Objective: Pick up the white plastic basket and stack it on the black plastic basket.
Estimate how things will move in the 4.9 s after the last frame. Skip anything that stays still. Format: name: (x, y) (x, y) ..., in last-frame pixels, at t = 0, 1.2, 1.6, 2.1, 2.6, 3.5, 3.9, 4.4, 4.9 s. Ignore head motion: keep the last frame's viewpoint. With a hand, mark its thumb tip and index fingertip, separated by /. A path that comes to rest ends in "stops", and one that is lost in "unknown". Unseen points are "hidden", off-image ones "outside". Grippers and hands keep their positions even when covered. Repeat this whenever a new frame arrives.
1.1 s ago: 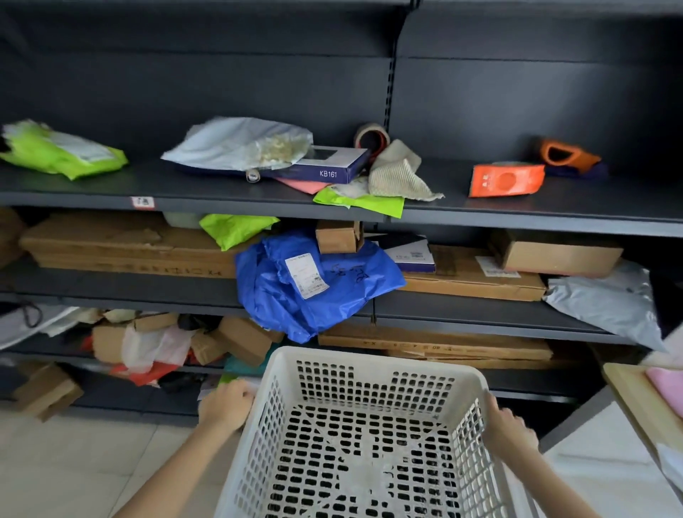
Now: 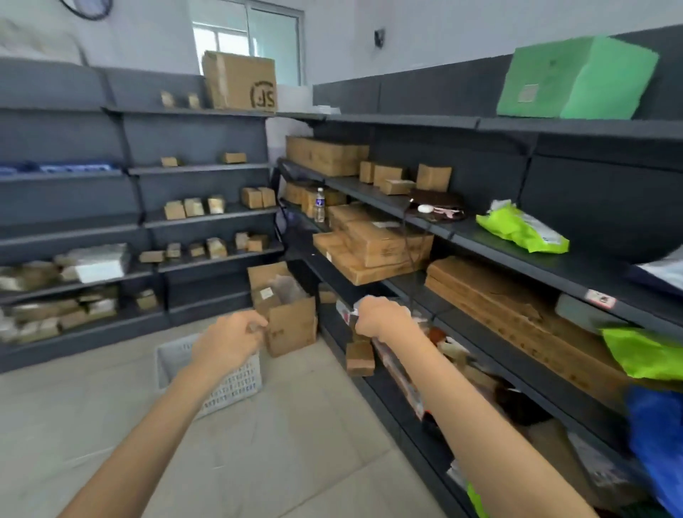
white plastic basket: (207, 371) (207, 371) (207, 371) (207, 371) (215, 368) (203, 331) (213, 290) (247, 282) (283, 344)
left hand: (258, 330)/(271, 325) (150, 277)/(147, 274) (160, 301)/(159, 299) (157, 347)/(156, 348) (169, 363)/(155, 360) (139, 317)/(137, 313) (159, 263)/(158, 258) (208, 240)/(215, 234) (255, 268)/(275, 254)
right hand: (364, 321)/(362, 314) (202, 264)/(202, 258) (198, 301)/(199, 295) (228, 331)/(229, 328) (248, 340)/(250, 332) (246, 295)/(248, 290) (256, 267)/(263, 259) (281, 278)/(293, 267) (295, 376)/(322, 360)

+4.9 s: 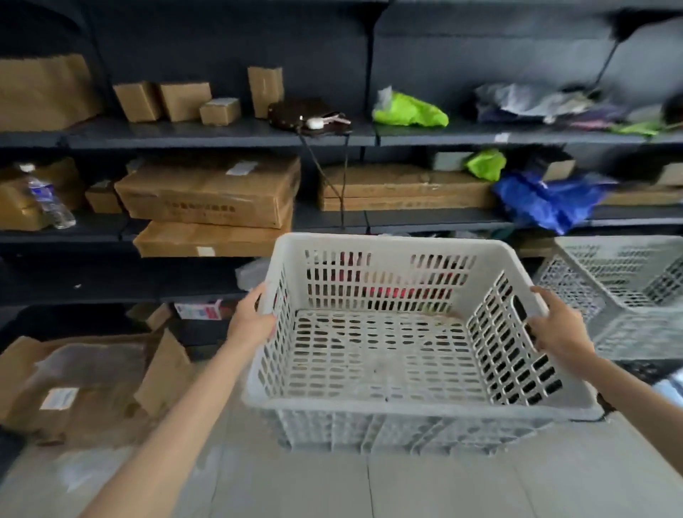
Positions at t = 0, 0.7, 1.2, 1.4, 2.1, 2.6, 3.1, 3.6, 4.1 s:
white plastic basket: (397, 347) (673, 325) outside outside outside outside outside outside outside
left hand: (269, 321)/(266, 279) (570, 249)/(559, 213) (644, 228)/(627, 198) (672, 216)/(651, 185) outside/(661, 178) (647, 204)/(624, 182) (647, 204)/(623, 182) (642, 202)/(619, 181) (645, 206)/(625, 181)
right hand: (542, 321)/(533, 290) outside outside outside outside outside outside outside outside

